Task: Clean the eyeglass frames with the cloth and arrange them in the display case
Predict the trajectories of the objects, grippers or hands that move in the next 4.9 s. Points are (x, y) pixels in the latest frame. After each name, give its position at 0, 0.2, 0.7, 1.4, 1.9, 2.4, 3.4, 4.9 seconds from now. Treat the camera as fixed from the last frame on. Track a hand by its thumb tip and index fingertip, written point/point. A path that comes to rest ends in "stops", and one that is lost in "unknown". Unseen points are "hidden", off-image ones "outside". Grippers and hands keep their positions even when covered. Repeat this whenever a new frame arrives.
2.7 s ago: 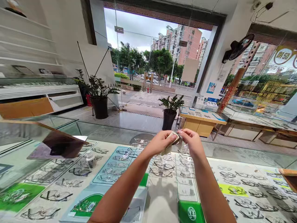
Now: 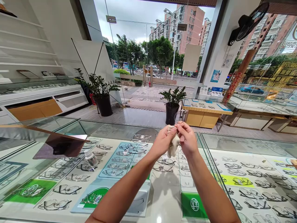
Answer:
beige cleaning cloth: (174, 141) (174, 140) (173, 140) (175, 141) (161, 133) (161, 128) (163, 135) (154, 129)
thin metal eyeglasses with black temple tips: (178, 131) (177, 130) (176, 130) (178, 129) (186, 125) (177, 132) (180, 137) (176, 127)
left hand: (179, 128)/(177, 134) (176, 127)/(173, 135) (177, 126)/(172, 135) (177, 127)/(174, 135) (167, 121)/(165, 126) (174, 130)/(169, 117) (179, 139)/(175, 127) (171, 129)/(164, 116)
right hand: (177, 125)/(177, 127) (179, 125)/(179, 127) (178, 125)/(178, 126) (179, 124)/(179, 127) (195, 120)/(191, 121) (186, 130)/(187, 134) (188, 136)/(188, 131) (184, 132)/(190, 121)

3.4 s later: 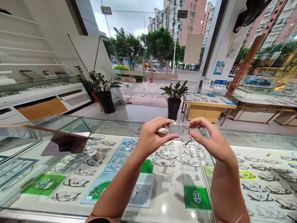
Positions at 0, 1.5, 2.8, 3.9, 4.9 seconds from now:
beige cleaning cloth: (162, 131) (152, 126) (159, 130) (176, 141) (170, 138)
thin metal eyeglasses with black temple tips: (180, 133) (176, 123) (178, 129) (185, 121) (188, 122)
left hand: (179, 135)/(175, 123) (170, 126)/(162, 111) (171, 136)/(165, 114) (184, 128)/(180, 135) (177, 124)/(172, 129)
right hand: (189, 132)/(189, 127) (184, 128)/(191, 116) (184, 131)/(185, 134) (185, 119)/(188, 121) (196, 117)/(194, 121)

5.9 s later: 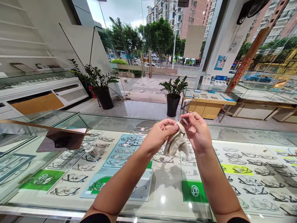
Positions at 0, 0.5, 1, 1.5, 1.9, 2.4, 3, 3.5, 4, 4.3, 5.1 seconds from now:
beige cleaning cloth: (177, 142) (178, 144) (176, 142) (164, 130) (155, 128) (154, 129) (149, 128) (150, 128) (151, 127) (151, 124) (149, 122)
thin metal eyeglasses with black temple tips: (185, 121) (184, 122) (185, 121) (185, 124) (179, 130) (176, 129) (168, 114) (169, 115) (171, 115) stops
left hand: (181, 126)/(177, 127) (184, 131)/(179, 125) (180, 125)/(173, 119) (163, 115)/(165, 114) (174, 132)/(169, 106) (175, 134)/(171, 120) (164, 117)/(154, 106) (168, 119)/(157, 109) (171, 120)/(160, 109) (171, 121)/(159, 110) (170, 119)/(154, 109)
right hand: (189, 114)/(188, 117) (184, 116)/(184, 121) (188, 116)/(187, 119) (194, 114)/(190, 118) (180, 126)/(183, 132) (179, 125)/(180, 132) (177, 127)/(186, 111) (179, 123)/(189, 110) (180, 121)/(190, 111) (179, 120)/(190, 111) (178, 119)/(189, 111)

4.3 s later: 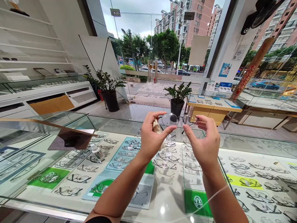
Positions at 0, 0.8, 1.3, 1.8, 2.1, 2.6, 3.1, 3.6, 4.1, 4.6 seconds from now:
beige cleaning cloth: (157, 128) (156, 126) (155, 125) (154, 125) (154, 125) (155, 125) (158, 125) (163, 128) (163, 134) (160, 139)
thin metal eyeglasses with black temple tips: (177, 120) (178, 119) (176, 118) (175, 118) (175, 117) (175, 117) (176, 118) (180, 126) stops
left hand: (177, 126)/(166, 114) (176, 124)/(160, 113) (173, 122)/(159, 112) (172, 122)/(158, 112) (172, 121)/(158, 111) (173, 122)/(159, 111) (175, 123)/(163, 111) (180, 131)/(176, 116) (179, 129)/(173, 113) (176, 126)/(171, 116)
right hand: (185, 125)/(195, 117) (183, 124)/(195, 116) (181, 125)/(193, 116) (197, 119)/(194, 117) (197, 120)/(193, 118) (198, 120)/(194, 118) (200, 121)/(193, 116) (186, 127)/(185, 130) (183, 129)/(183, 131) (182, 125)/(182, 128)

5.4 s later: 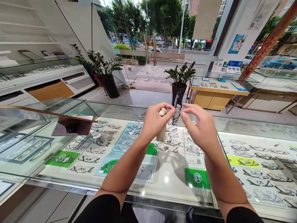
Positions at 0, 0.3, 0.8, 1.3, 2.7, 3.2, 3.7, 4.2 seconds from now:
beige cleaning cloth: (162, 125) (147, 145) hidden hidden (121, 161) hidden outside outside
thin metal eyeglasses with black temple tips: (177, 112) (171, 116) (143, 138) (144, 136) (146, 129) hidden hidden hidden
left hand: (177, 109)/(174, 112) (169, 117)/(168, 120) (133, 141)/(136, 141) (135, 139)/(138, 139) (138, 133)/(144, 125) (144, 170)/(152, 153) (148, 184)/(152, 174) (145, 189)/(141, 186)
right hand: (182, 113)/(179, 115) (211, 120)/(229, 144) (203, 166)/(212, 178) (207, 176)/(214, 189) (202, 175)/(208, 185) (172, 185)/(171, 182) (175, 177)/(177, 179) (167, 187)/(166, 176)

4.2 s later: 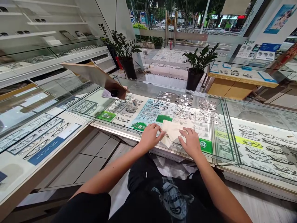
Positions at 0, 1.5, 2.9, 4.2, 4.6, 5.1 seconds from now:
left hand: (165, 133)/(162, 132) (163, 113)/(163, 108) (189, 100)/(196, 97) (187, 99)/(187, 101) (190, 100)/(188, 103) (190, 101)/(189, 103)
right hand: (180, 136)/(179, 131) (180, 137)/(181, 132) (195, 100)/(195, 100) (206, 100)/(204, 101) (195, 105)/(197, 97) (188, 108)/(189, 98)

